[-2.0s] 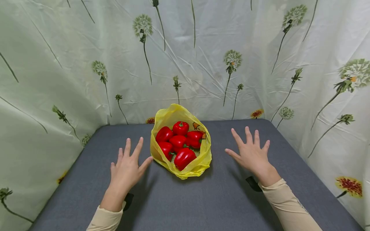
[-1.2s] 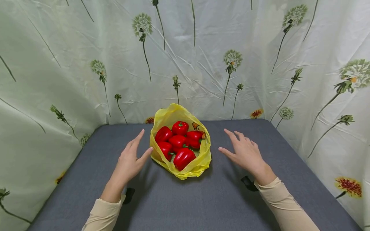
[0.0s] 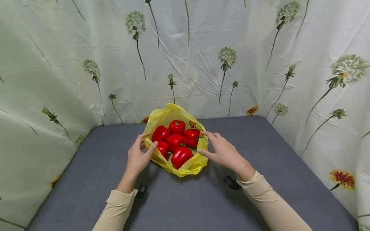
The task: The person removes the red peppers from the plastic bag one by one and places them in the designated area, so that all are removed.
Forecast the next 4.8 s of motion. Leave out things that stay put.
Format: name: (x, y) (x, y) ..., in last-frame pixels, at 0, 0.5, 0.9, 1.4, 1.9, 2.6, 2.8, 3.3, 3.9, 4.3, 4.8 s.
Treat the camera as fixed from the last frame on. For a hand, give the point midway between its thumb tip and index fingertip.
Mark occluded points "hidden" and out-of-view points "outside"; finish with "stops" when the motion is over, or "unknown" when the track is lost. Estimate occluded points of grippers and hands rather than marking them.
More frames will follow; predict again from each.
red bell pepper: (182, 157) (182, 157) (182, 157) (180, 156) (179, 157) (179, 158) (179, 158) (179, 157) (181, 152) (182, 148) (190, 142)
left hand: (151, 138) (150, 137) (150, 137) (149, 141) (148, 145) stops
right hand: (198, 143) (191, 142) (182, 145) (180, 151) (177, 154) (177, 155) (177, 155) (178, 154) (180, 149) (182, 144) (188, 138)

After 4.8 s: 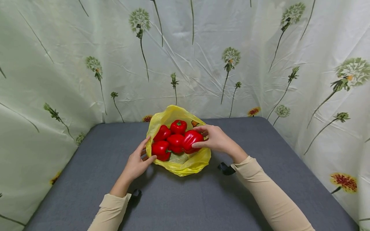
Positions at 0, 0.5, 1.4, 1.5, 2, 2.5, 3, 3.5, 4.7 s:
red bell pepper: (193, 142) (206, 134) (230, 128) (230, 128) (227, 133) (227, 135) (226, 135) (226, 135) (224, 133)
right hand: (191, 138) (206, 130) (232, 124) (232, 125) (228, 129) (227, 131) (226, 130) (225, 130) (225, 127)

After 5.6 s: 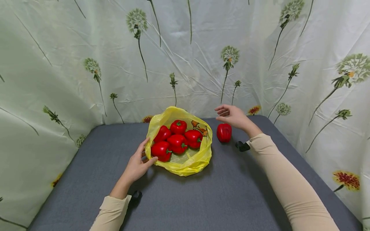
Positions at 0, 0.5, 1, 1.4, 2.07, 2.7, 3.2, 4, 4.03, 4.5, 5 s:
red bell pepper: (177, 144) (177, 144) (177, 144) (177, 144) (178, 144) (179, 147) (180, 150) (180, 150) stops
right hand: (214, 115) (200, 117) (187, 130) (181, 134) (175, 139) (177, 144) (180, 146) (181, 143) (181, 143) (180, 147) (181, 149)

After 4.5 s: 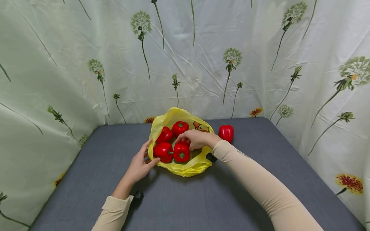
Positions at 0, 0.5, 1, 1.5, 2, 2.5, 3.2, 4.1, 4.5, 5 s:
red bell pepper: (182, 152) (181, 153) (182, 154) (183, 154) (184, 152) (186, 147) (187, 138) (195, 134) (201, 130) (213, 124)
right hand: (182, 148) (183, 150) (180, 152) (180, 152) (180, 149) (183, 142) (186, 133) (197, 127) (204, 123) (218, 118)

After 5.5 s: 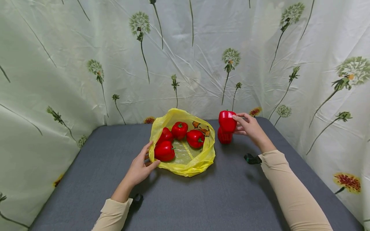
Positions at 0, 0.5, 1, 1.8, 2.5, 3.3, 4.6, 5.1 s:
red bell pepper: (227, 121) (240, 124) (244, 128) (241, 133) stops
right hand: (232, 117) (244, 119) (248, 125) (246, 129) (245, 128) (246, 128) (254, 118) (240, 110)

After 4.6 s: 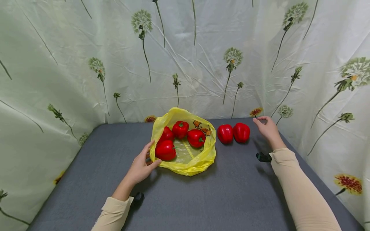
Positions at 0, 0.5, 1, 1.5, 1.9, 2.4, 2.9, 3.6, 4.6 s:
right hand: (256, 118) (241, 110) (233, 109) (218, 108) (204, 114) (190, 120) (176, 127) (166, 144) (168, 146)

